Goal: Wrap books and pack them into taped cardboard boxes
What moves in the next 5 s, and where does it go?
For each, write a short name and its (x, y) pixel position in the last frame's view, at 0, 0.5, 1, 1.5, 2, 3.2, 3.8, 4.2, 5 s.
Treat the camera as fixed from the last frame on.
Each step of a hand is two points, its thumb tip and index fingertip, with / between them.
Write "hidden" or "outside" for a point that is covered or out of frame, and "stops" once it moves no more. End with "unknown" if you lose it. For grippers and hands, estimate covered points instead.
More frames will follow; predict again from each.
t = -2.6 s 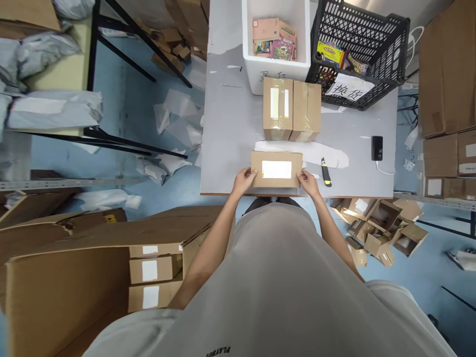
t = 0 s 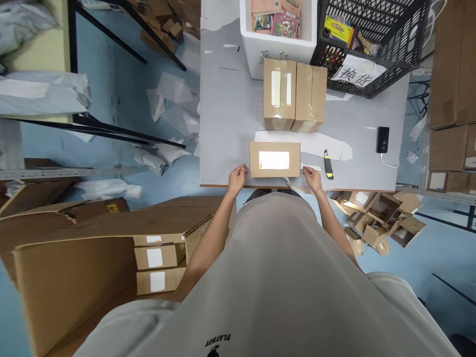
small taped cardboard box: (274, 160) (276, 155) (274, 161) (273, 161) (272, 160) (276, 157) (292, 155) (298, 156) (272, 160)
white label paper strip: (290, 184) (289, 180) (271, 177) (273, 175) (273, 174) hidden (299, 182) (306, 185) hidden
left hand: (247, 168)/(249, 166) (254, 171)/(254, 166) (249, 156)/(248, 158) (243, 159)/(246, 160) (243, 161)/(248, 163) (262, 161)/(259, 155) (264, 159)/(263, 158) (274, 156)/(273, 159) (249, 161)/(246, 161)
right hand: (302, 168)/(299, 169) (301, 169)/(299, 169) (299, 158)/(297, 163) (298, 170)/(301, 163) (291, 173)/(297, 160) unknown

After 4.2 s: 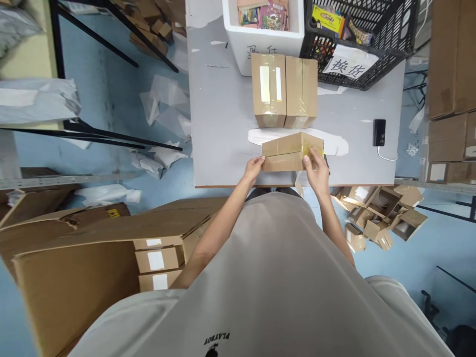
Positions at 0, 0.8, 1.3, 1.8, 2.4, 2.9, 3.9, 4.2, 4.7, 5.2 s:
small taped cardboard box: (292, 153) (266, 158) (286, 159) (274, 156) (288, 162) (293, 159) (272, 160) (273, 141) (274, 155) (273, 161)
plain taped cardboard box: (301, 91) (301, 91) (301, 91) (301, 91) (301, 91) (301, 91) (301, 91) (301, 91) (301, 91) (290, 93)
white label paper strip: (300, 182) hidden hidden (263, 153) (271, 165) (270, 164) (258, 163) (258, 165) (252, 157) (254, 168)
left hand: (267, 154)/(267, 157) (242, 160)/(240, 160) (260, 156)/(260, 156) (255, 157)/(253, 154) (266, 161)/(265, 156) (273, 169)/(267, 158) (251, 171)/(246, 158) (248, 171)/(247, 156) (247, 163)/(246, 156) (268, 126)/(257, 110)
right hand: (306, 157)/(308, 148) (289, 160)/(288, 156) (317, 158)/(315, 158) (292, 158)/(289, 156) (319, 161)/(318, 157) (302, 168)/(316, 157) (298, 164)/(293, 160) (298, 166)/(295, 156) (301, 164)/(300, 156) unknown

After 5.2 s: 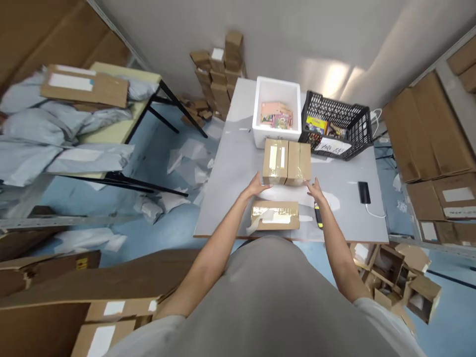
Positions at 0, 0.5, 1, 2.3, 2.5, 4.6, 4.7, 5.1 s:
taped cardboard box with white label: (275, 162) (259, 161) (254, 157) stops
plain taped cardboard box: (291, 164) (283, 164) (279, 158) stops
yellow and black utility knife: (318, 215) (318, 215) (318, 205) (287, 225) (288, 232) (254, 252) (262, 247) (257, 237)
white label paper strip: (257, 222) (257, 222) (257, 222) (270, 218) (270, 218) (253, 208) (222, 205) (171, 188)
left hand: (273, 186)/(266, 174) (257, 175)/(252, 169) (251, 201)/(246, 194) (266, 216)/(262, 219) (268, 214)/(259, 219) (257, 199)/(248, 205) (212, 196)/(209, 201) (153, 191)/(133, 181)

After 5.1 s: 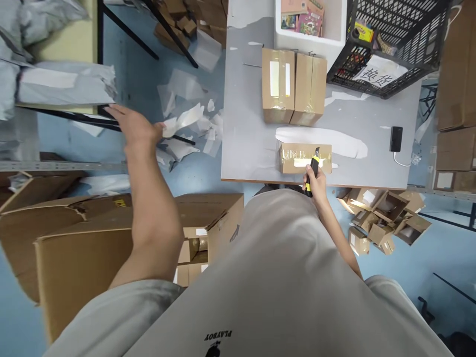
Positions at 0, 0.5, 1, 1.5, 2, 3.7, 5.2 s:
small taped cardboard box: (306, 159) (305, 157) (303, 157) (303, 157) (305, 156) (312, 156) (314, 154)
yellow and black utility knife: (312, 170) (329, 153) (298, 158) (296, 156) (322, 157) (338, 142) (300, 167)
left hand: (163, 121)/(133, 105) (288, 164)/(283, 146) (287, 165)/(285, 149) (288, 164)/(286, 148) (287, 163)/(283, 147) (288, 159)/(287, 155) (296, 152)/(298, 147)
right hand: (306, 163)/(309, 172) (327, 159)/(322, 155) (299, 159)/(297, 156) (302, 156)/(296, 154) (328, 158)/(323, 160) (330, 146)/(333, 151) (306, 177)/(304, 166)

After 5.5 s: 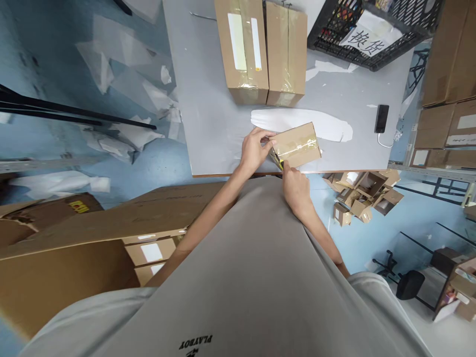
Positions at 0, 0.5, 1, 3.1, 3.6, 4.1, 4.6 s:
yellow and black utility knife: (281, 164) (283, 169) (281, 166) (321, 159) (320, 162) (316, 162) (314, 167)
left hand: (274, 142)/(277, 137) (276, 141)/(274, 138) (274, 138)/(271, 135) (314, 158)/(316, 146) stops
right hand: (291, 178)/(286, 166) (292, 179)/(285, 169) (292, 172)/(283, 168) (319, 162)/(316, 153) (320, 166)/(314, 158) (316, 169)/(318, 157) (316, 175)/(318, 164)

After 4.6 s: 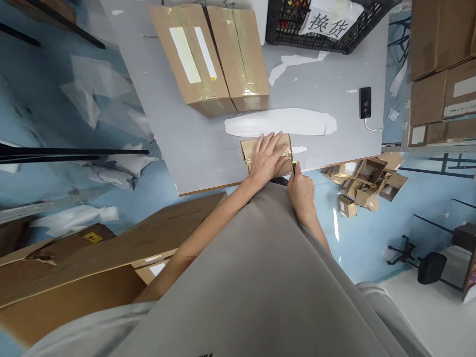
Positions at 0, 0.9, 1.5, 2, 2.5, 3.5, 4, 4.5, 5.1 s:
small taped cardboard box: (267, 156) (263, 156) (254, 155) (263, 157) (265, 157) (267, 156) (266, 156) (257, 157) (250, 154)
yellow and black utility knife: (294, 168) (304, 169) (294, 148) (277, 154) (258, 161) (305, 150) (289, 151) (319, 143) (293, 150)
left hand: (290, 157)/(292, 145) (286, 160)/(285, 144) (234, 172)/(222, 153) (252, 171)/(243, 150) (251, 172)/(246, 149) (250, 167)/(241, 150) (251, 166)/(238, 149) (241, 165)/(227, 150) (224, 168)/(210, 153)
right hand: (296, 176)/(298, 164) (301, 172)/(299, 165) (284, 150)/(284, 153) unknown

